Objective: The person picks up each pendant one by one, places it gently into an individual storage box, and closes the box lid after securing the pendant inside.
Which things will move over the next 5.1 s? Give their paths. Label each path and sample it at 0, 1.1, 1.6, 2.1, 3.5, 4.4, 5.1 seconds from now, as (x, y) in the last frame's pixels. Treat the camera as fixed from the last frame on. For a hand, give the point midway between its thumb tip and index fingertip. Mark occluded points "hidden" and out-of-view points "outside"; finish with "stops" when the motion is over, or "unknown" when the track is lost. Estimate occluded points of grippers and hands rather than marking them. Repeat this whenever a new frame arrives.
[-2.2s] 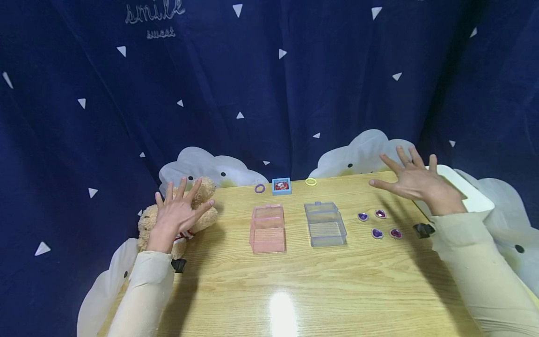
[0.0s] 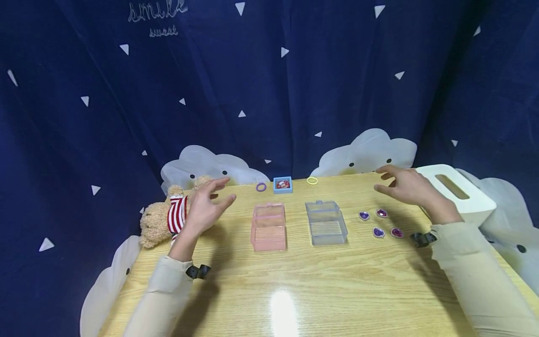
purple gem pendant: (365, 215) (365, 215) (365, 215) (365, 215) (363, 216) (359, 214) (345, 212)
left hand: (235, 188) (285, 215) (295, 220) (306, 224) (315, 225) stops
right hand: (377, 180) (367, 198) (368, 205) (365, 210) (365, 216) (361, 215) (347, 213)

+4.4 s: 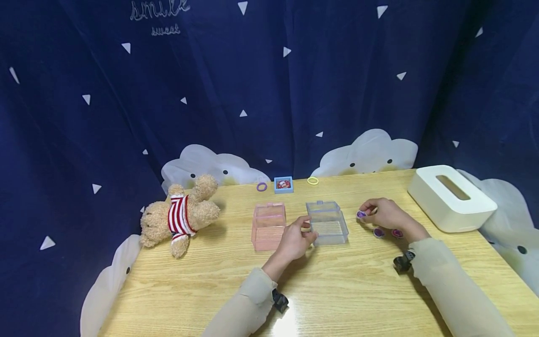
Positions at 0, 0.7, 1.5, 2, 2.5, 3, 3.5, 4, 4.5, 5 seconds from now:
purple gem pendant: (360, 214) (346, 212) (333, 224) (331, 228) (332, 234) stops
right hand: (362, 215) (348, 213) (335, 227) (333, 229) (334, 225) (345, 215) (364, 219) (376, 227) (378, 233) (378, 233)

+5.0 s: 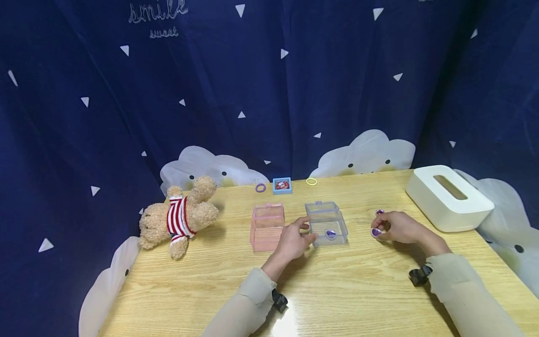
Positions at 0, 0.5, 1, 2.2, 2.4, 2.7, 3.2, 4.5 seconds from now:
purple gem pendant: (376, 231) (368, 223) (354, 215) (330, 223) (330, 224) stops
left hand: (316, 225) (316, 225) (316, 225) (316, 226) (316, 226) (316, 226) (315, 226) (272, 219)
right hand: (376, 233) (368, 224) (355, 216) (332, 226) (332, 226) (332, 226) (334, 222) (359, 206)

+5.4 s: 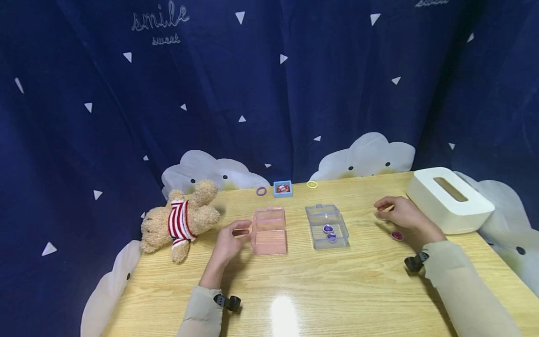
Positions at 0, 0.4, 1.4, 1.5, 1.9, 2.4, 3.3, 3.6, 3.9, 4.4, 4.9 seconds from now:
magenta gem pendant: (381, 216) (381, 216) (381, 216) (382, 216) (378, 214) (365, 207) (323, 214) (305, 219) (296, 221) (282, 226) (274, 234)
right hand: (377, 210) (382, 213) (381, 218) (381, 218) (379, 216) (368, 210) (325, 217) (307, 221) (298, 223) (284, 228) (276, 236)

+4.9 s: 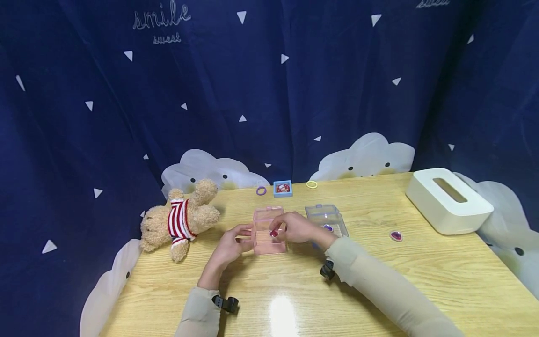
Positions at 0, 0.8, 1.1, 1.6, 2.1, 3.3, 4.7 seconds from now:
right hand: (276, 235) (275, 238) (276, 236) (284, 229) (302, 220) (366, 215) (394, 237)

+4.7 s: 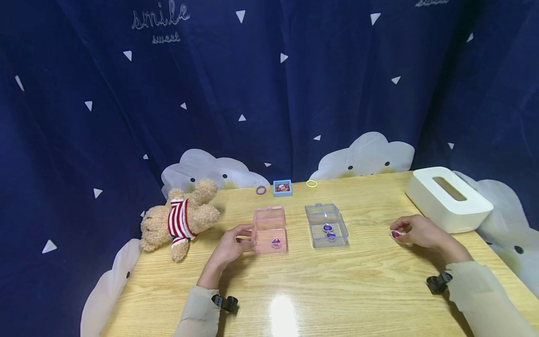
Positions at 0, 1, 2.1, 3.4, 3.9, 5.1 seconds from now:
magenta gem pendant: (396, 233) (384, 222) (338, 213) (278, 224) (271, 230) (269, 235)
right hand: (393, 235) (383, 224) (339, 215) (280, 226) (272, 232) (276, 230)

